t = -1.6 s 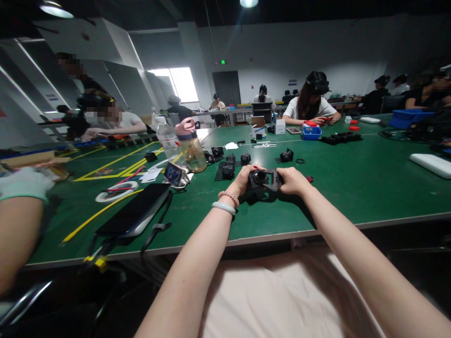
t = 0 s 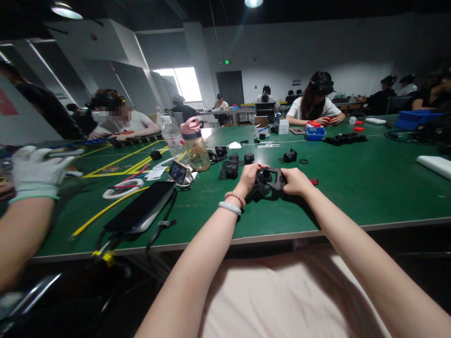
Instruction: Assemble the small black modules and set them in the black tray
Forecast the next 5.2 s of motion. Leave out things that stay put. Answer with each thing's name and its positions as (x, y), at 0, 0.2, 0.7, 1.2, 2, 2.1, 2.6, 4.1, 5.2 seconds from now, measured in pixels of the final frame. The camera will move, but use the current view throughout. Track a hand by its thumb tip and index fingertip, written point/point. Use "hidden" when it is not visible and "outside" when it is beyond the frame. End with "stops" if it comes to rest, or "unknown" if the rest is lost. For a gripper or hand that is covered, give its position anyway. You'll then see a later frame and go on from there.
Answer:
red-handled adjustable wrench: (292, 180) (293, 179) (293, 180) (292, 179) (309, 184) stops
left hand: (260, 166)/(270, 169) (261, 166)/(271, 168) (260, 165)/(270, 167) (258, 164)/(270, 167) (263, 170)/(264, 172) (264, 171)/(264, 172) (267, 174)/(267, 173) (262, 172)/(266, 174) (259, 173)/(266, 174)
right hand: (285, 186)/(281, 180) (285, 185)/(282, 180) (285, 185)/(282, 180) (283, 184)/(280, 179) (294, 179)/(296, 172) (295, 179)/(298, 171) (294, 179)/(298, 173) (265, 187)/(263, 176) (264, 182)/(263, 175)

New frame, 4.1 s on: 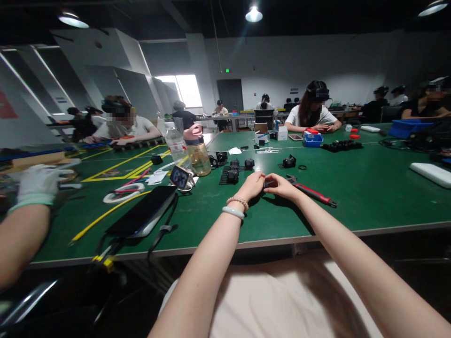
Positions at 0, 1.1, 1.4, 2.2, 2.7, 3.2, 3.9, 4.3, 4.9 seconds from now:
right hand: (266, 192)/(264, 181) (265, 187)/(264, 180) (265, 184)/(264, 182) (266, 181)/(264, 183) (265, 181)/(265, 183) (265, 185)/(265, 183) stops

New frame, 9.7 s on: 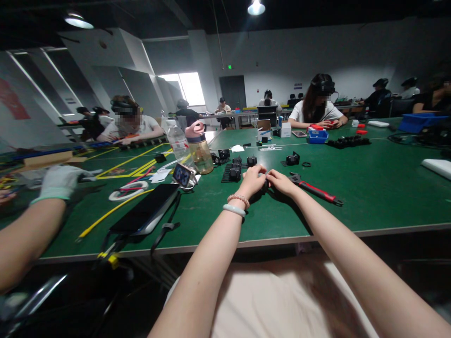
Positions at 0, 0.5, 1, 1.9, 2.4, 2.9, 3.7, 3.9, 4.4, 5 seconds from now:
left hand: (264, 175)/(267, 172) (267, 178)/(268, 173) (268, 178)/(266, 174) (267, 175)/(265, 173) (268, 175)/(266, 172) (268, 174)/(267, 170) (277, 182)/(266, 168) (280, 186)/(269, 172) (280, 187)/(265, 176) unknown
right hand: (267, 176)/(267, 180) (268, 175)/(268, 182) (268, 175)/(269, 182) (265, 188)/(264, 174) (264, 187)/(263, 174) (264, 186)/(264, 173) (271, 185)/(268, 171) stops

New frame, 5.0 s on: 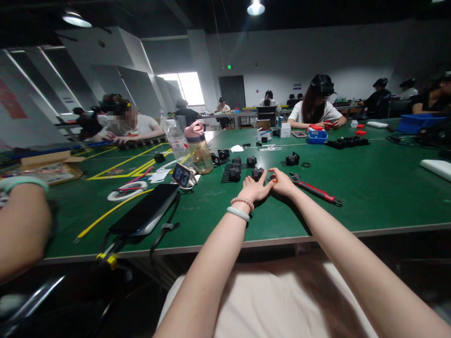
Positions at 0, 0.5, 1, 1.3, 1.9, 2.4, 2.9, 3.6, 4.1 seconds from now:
red-handled adjustable wrench: (314, 190) (314, 190) (314, 190) (314, 190) (314, 190) (314, 190) (314, 190) (314, 190) (335, 188)
small black module: (259, 176) (257, 174) (257, 173) (257, 171) (255, 170) (254, 168) stops
right hand: (271, 185)/(269, 171) (271, 185)/(268, 171) (272, 180)/(272, 169) (272, 181)/(271, 169) (272, 181)/(271, 171) (272, 181)/(271, 171) (278, 177)/(276, 170) (284, 178)/(292, 173) (305, 174)/(312, 171)

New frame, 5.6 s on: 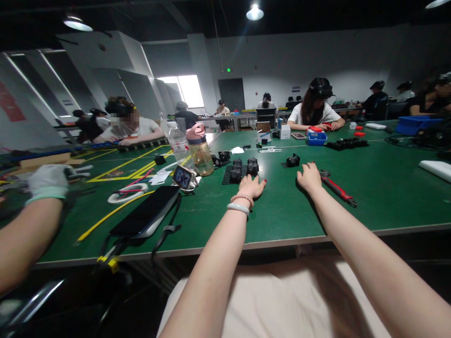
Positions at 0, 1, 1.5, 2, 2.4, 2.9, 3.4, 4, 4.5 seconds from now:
small black module: (292, 161) (290, 163) (290, 163) (290, 163) (291, 164) (289, 164) (281, 169) (279, 169) (270, 176)
right hand: (299, 172)/(303, 166) (289, 168)/(295, 160) (291, 166)/(294, 162) (291, 167)/(293, 163) (292, 169)/(294, 165) (292, 168)/(293, 165) (287, 169)/(287, 171) (284, 173)/(283, 165) (278, 175)/(274, 171)

